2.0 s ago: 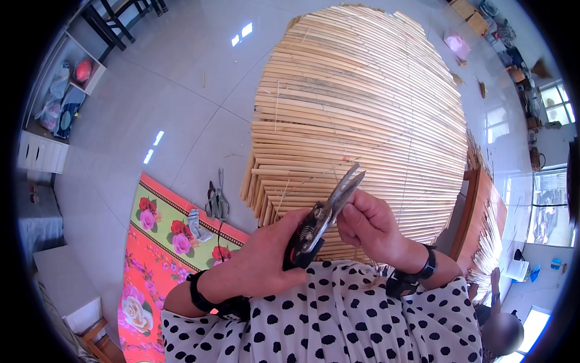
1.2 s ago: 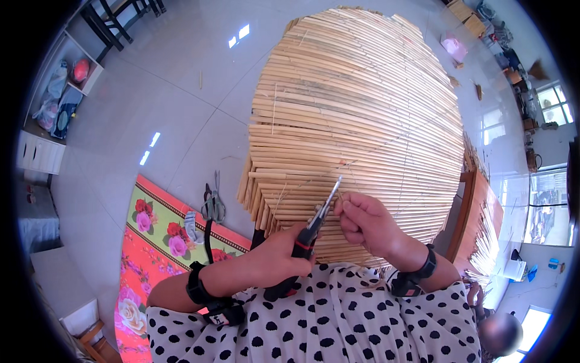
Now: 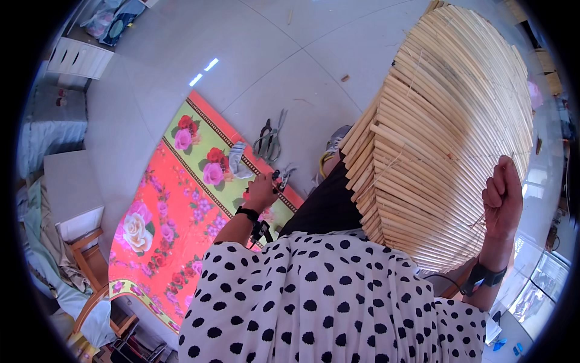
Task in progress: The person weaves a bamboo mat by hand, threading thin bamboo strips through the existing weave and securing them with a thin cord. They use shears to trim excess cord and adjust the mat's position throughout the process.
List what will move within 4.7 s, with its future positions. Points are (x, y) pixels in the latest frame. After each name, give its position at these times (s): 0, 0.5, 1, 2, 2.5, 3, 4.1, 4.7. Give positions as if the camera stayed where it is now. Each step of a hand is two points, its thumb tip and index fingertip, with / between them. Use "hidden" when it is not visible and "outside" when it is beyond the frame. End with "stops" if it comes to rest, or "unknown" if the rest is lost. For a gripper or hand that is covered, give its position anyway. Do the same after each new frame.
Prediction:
black and red pruning shears: (277, 181) (298, 111) (381, 109) (200, 184) (212, 188) hidden hidden (234, 200)
bunch of thin bamboo slivers: (492, 201) (481, 183) (448, 143) (528, 210) (517, 197) (470, 157) (356, 40) (401, 24)
left hand: (276, 192)/(271, 173) (289, 129)/(280, 99) (356, 138)/(358, 97) (208, 186)/(202, 189) (217, 186)/(214, 189) (407, 165)/(416, 89) (338, 70)/(341, 51) (371, 176)/(370, 172)
right hand: (510, 161)/(501, 161) (457, 154)/(459, 157) (385, 143)/(424, 155) (566, 173)/(559, 191) unknown

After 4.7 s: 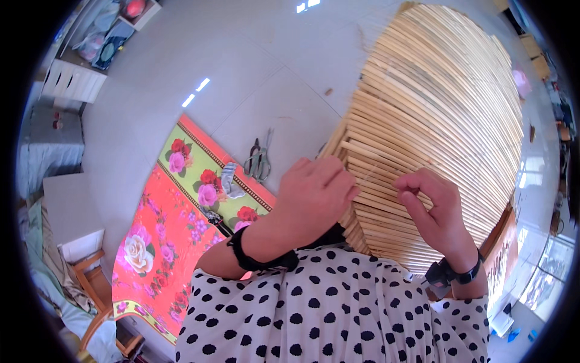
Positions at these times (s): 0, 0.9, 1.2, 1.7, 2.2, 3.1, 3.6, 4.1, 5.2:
short bamboo piece: (360, 151) (360, 151) (360, 151) (360, 151) (360, 151) (360, 152) (346, 139) (411, 140) (383, 161)
left hand: (350, 190)/(348, 186) (346, 188)/(346, 180) (347, 190)/(347, 175) (340, 183)/(337, 181) (348, 191)/(345, 186) (335, 150)/(336, 143) (318, 133)/(313, 124) (349, 145)/(346, 138) (381, 154)/(373, 145)
right hand: (405, 195)/(400, 184) (375, 182)/(375, 175) (372, 183)/(377, 180) (382, 189)/(387, 184) (376, 194)/(377, 192) (381, 166)/(385, 158) (372, 171)/(375, 153) (401, 145)/(397, 138) (383, 178)/(385, 159)

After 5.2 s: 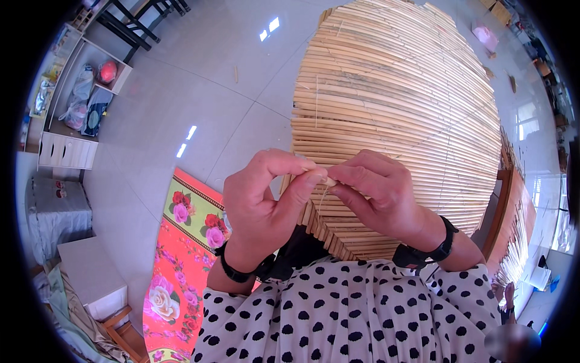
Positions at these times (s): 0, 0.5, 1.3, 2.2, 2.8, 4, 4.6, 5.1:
left hand: (317, 172)/(305, 167) (314, 174)/(303, 171) (325, 184)/(316, 179) (323, 167)/(319, 163) (321, 172)/(323, 158) (300, 180)/(313, 169) (307, 182)/(317, 170) (308, 186)/(321, 171)

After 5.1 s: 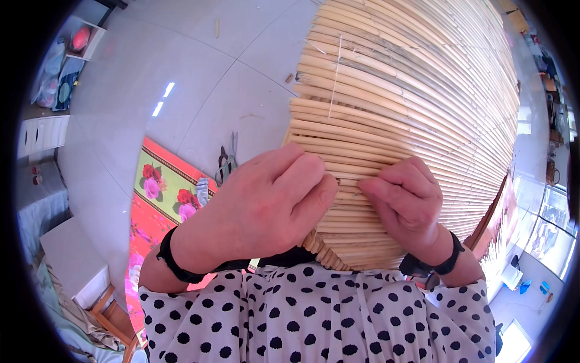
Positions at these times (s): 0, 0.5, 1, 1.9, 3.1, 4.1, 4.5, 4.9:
short bamboo piece: hidden (303, 186) (305, 180) (317, 180) (302, 177) (312, 168) (306, 174) (310, 180)
left hand: (305, 196)/(325, 182) (269, 197)/(290, 178) (267, 195)/(289, 177) (276, 193)/(301, 176) (323, 178)/(302, 135) (329, 173)/(310, 125) (272, 184)/(273, 164) (267, 187)/(285, 176)
right hand: (371, 192)/(365, 182) (370, 195)/(366, 186) (368, 192)/(367, 184) (370, 197)/(363, 185) (362, 204)/(339, 180) (365, 208)/(349, 180) (364, 205)/(350, 181) (366, 213)/(351, 187)

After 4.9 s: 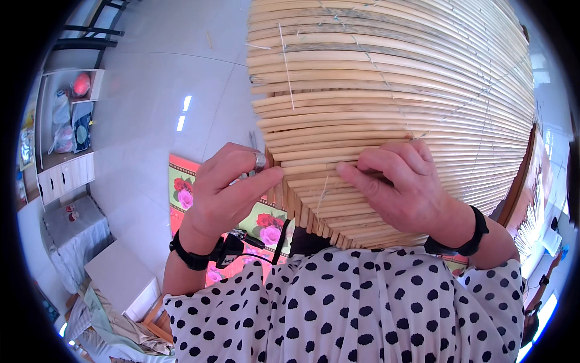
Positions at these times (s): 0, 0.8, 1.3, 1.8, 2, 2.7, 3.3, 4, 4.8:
large round bamboo mat: (390, 98) (390, 99) (400, 97) (394, 103) (391, 103) (393, 98) (401, 96) (403, 91) (417, 95)
left hand: (267, 182)/(277, 170) (257, 186)/(279, 167) (272, 181)/(280, 161) (279, 181)/(267, 172) (285, 179)/(269, 172) (289, 173)/(274, 168) (273, 179)/(266, 161) (284, 170)/(279, 158) (317, 162)/(312, 133)

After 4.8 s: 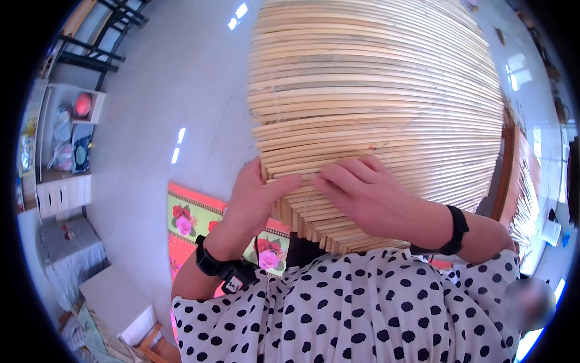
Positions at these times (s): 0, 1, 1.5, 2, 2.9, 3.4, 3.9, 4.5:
large round bamboo mat: (376, 113) (370, 115) (370, 109) (366, 104) (367, 106) (365, 113) (364, 121) (368, 118)
left hand: (299, 177)/(295, 155) (280, 173)/(274, 143) (248, 171)/(250, 152) (283, 180)/(287, 155) (282, 177)/(277, 154) (265, 194)/(259, 184) (262, 193)/(263, 180) (296, 211)/(293, 200)
right hand: (342, 204)/(320, 178) (335, 196)/(314, 179) (345, 186)/(324, 168) (334, 203)/(311, 177) (342, 197)/(320, 179) (349, 205)/(326, 180) (344, 196)/(323, 179) (343, 196)/(321, 178)

